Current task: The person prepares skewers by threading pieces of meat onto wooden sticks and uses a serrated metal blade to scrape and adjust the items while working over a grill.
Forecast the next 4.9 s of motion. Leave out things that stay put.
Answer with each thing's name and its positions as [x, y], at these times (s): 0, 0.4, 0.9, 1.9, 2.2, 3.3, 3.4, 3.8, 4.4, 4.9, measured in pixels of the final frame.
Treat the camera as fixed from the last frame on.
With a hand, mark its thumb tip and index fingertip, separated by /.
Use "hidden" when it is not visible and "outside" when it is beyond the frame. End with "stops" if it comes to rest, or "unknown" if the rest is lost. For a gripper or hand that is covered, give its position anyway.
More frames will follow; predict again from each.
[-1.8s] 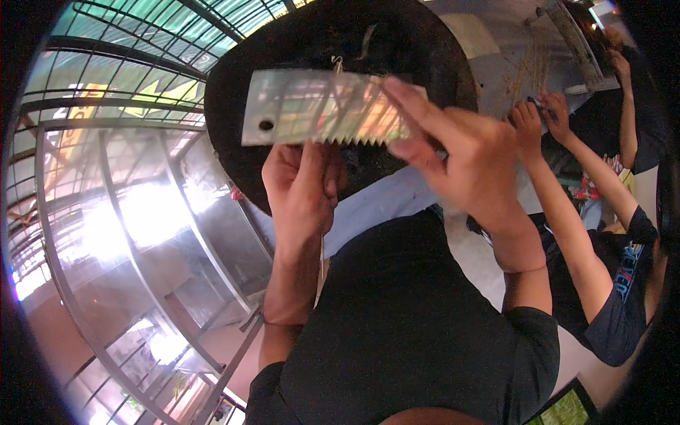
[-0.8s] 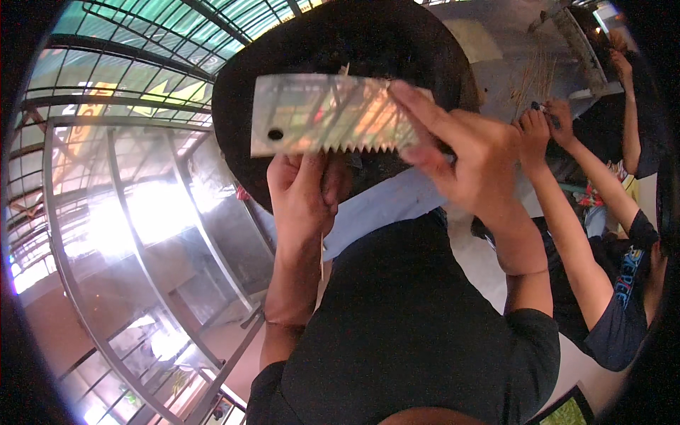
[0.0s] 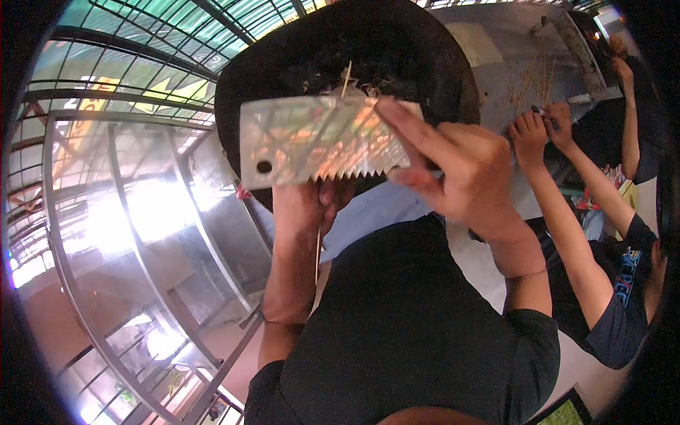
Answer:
serrated steel cleaver: [334, 138] [333, 146] [333, 144] [351, 115] [361, 92] [474, 31] [468, 36] [465, 42] [573, 52] [368, 111]
thin wooden skewer: [322, 191] [321, 201] [321, 199] [341, 169] [337, 145] [327, 120] [330, 123] [352, 132] [433, 151] [366, 162]
left hand: [303, 141]/[324, 129] [297, 127]/[317, 117] [306, 135]/[336, 137] [335, 148]/[331, 130] [330, 156]/[327, 146] [245, 124]/[244, 98] [247, 128]/[246, 103] [252, 156]/[264, 128] [355, 205]/[363, 193] [350, 168]/[370, 165]
right hand: [391, 180]/[390, 107] [390, 185]/[387, 112] [392, 176]/[387, 104] [408, 165]/[408, 98] [417, 145]/[417, 89] [436, 145]/[446, 132] [434, 145]/[447, 130] [455, 117]/[470, 110] [537, 31]/[531, 36] [471, 167]/[454, 75]

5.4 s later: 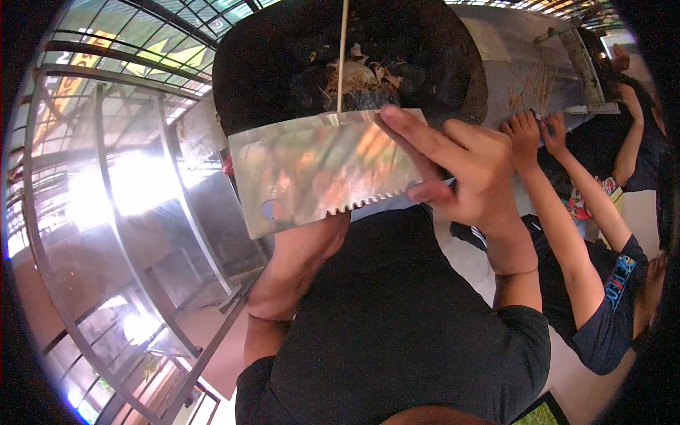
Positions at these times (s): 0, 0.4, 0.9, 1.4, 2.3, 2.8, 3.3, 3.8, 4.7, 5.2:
serrated steel cleaver: [335, 167] [330, 172] [335, 148] [333, 164] [327, 169] [319, 195] [376, 92] [363, 95] [312, 162] [312, 144]
thin wooden skewer: [340, 104] [336, 107] [335, 84] [340, 96] [338, 94] [348, 112] [363, 46] [375, 50] [330, 87] [335, 79]
left hand: [353, 179]/[341, 146] [360, 189]/[346, 147] [293, 146]/[334, 136] [297, 188]/[322, 159] [288, 216]/[324, 183] [312, 196]/[323, 212] [328, 144]/[336, 105] [373, 146]/[392, 119] [296, 171]/[293, 126] [327, 174]/[312, 132]
right hand: [401, 206]/[397, 114] [394, 207]/[393, 117] [401, 190]/[395, 105] [408, 202]/[399, 104] [401, 210]/[391, 108] [394, 210]/[386, 108] [447, 160]/[428, 57] [433, 151]/[420, 50] [390, 202]/[383, 88] [383, 183]/[386, 74]

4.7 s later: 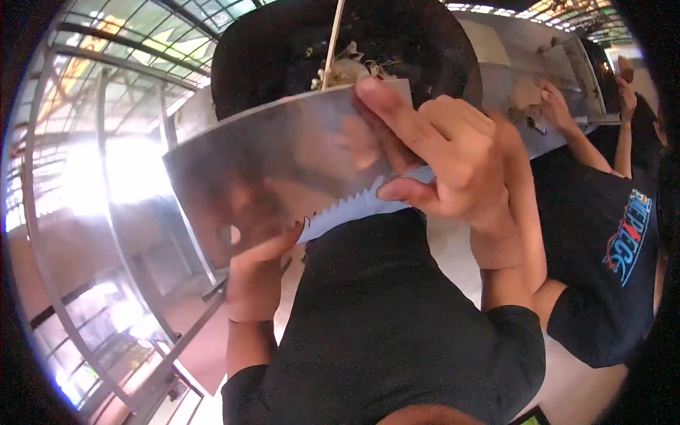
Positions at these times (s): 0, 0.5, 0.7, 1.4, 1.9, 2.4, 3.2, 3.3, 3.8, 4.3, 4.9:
serrated steel cleaver: [303, 157] [304, 139] [311, 118] [318, 147] [306, 172] [302, 190] [301, 156] [320, 146] [280, 151] [283, 144] [299, 174]
thin wooden skewer: [325, 83] [331, 75] [335, 58] [348, 81] [337, 102] [343, 113] [343, 80] [352, 78] [344, 81] [311, 75] [340, 92]
left hand: [288, 166]/[286, 120] [319, 170]/[306, 128] [327, 169]/[312, 126] [333, 178]/[302, 131] [328, 189]/[304, 140] [323, 197]/[318, 156] [331, 199]/[334, 169] [333, 195]/[336, 167] [328, 202]/[325, 181] [335, 192]/[343, 178] [309, 146]/[305, 129]
right hand: [380, 200]/[378, 86] [374, 181]/[381, 72] [375, 171]/[383, 63] [381, 189]/[384, 80] [383, 198]/[384, 92] [377, 208]/[379, 96] [365, 198]/[403, 52] [378, 189]/[423, 48] [341, 198]/[372, 56] [350, 192]/[365, 69] [373, 204]/[376, 85]

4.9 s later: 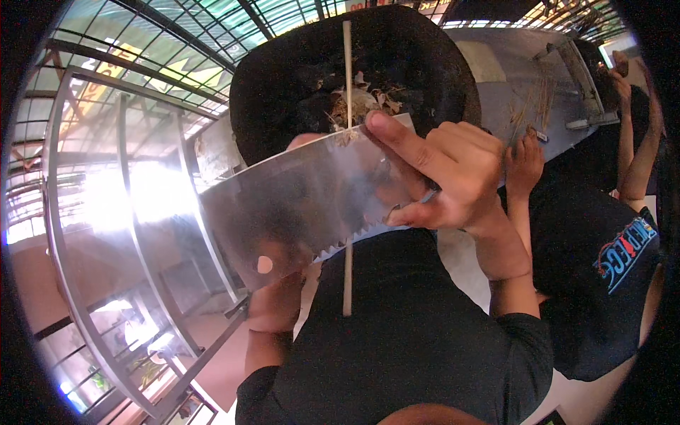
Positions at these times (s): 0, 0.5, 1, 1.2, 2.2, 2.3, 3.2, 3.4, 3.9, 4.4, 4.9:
serrated steel cleaver: [319, 197] [325, 174] [328, 170] [341, 169] [347, 162] [331, 159] [433, 46] [407, 30] [428, 31] [310, 40] [299, 168]
thin wooden skewer: [350, 123] [356, 115] [357, 113] [360, 108] [317, 114] [331, 103] [328, 179] [344, 185] [335, 189] [322, 188] [323, 191]
left hand: [326, 172]/[321, 157] [308, 169]/[305, 160] [332, 188]/[333, 184] [316, 188]/[321, 184] [315, 198]/[320, 199] [338, 196]/[342, 199] [324, 184]/[330, 169] [338, 192]/[342, 176] [341, 167]/[348, 163] [323, 152]/[334, 153] [333, 180]/[332, 156]
right hand: [383, 220]/[380, 116] [381, 206]/[387, 108] [383, 204]/[393, 106] [397, 193]/[407, 106] [403, 192]/[413, 104] [391, 194]/[405, 97] [415, 114]/[440, 37] [403, 92]/[422, 17] [404, 73]/[403, 18] [365, 81]/[365, 38] [361, 191]/[359, 99]

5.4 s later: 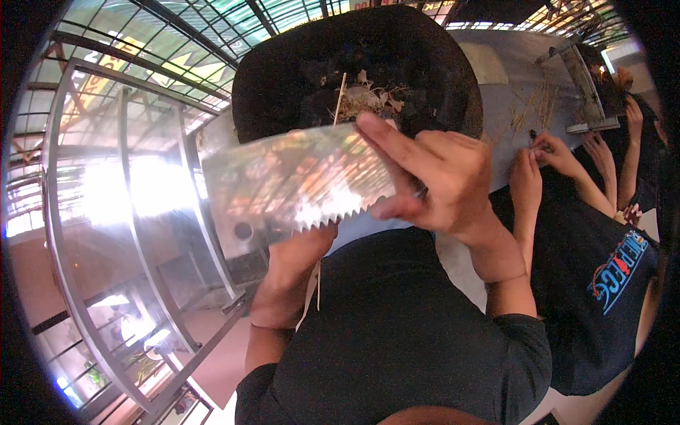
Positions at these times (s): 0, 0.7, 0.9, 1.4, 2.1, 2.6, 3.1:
serrated steel cleaver: [308, 181] [340, 119] [338, 113] [327, 152] [422, 62] [556, 106] [559, 116]
thin wooden skewer: [323, 218] [329, 199] [330, 198] [320, 214] [350, 154] [394, 147] [424, 228]
left hand: [329, 177]/[328, 155] [325, 144]/[340, 154] [327, 152]/[340, 158] [315, 155]/[349, 152] [249, 95]/[263, 77] [262, 153]/[268, 140] [327, 270]/[341, 268]
right hand: [373, 206]/[379, 108] [383, 173]/[394, 100] [386, 175]/[395, 103] [393, 182]/[400, 112] [450, 157]/[442, 109] [470, 152]/[475, 135] [499, 165]/[498, 145]

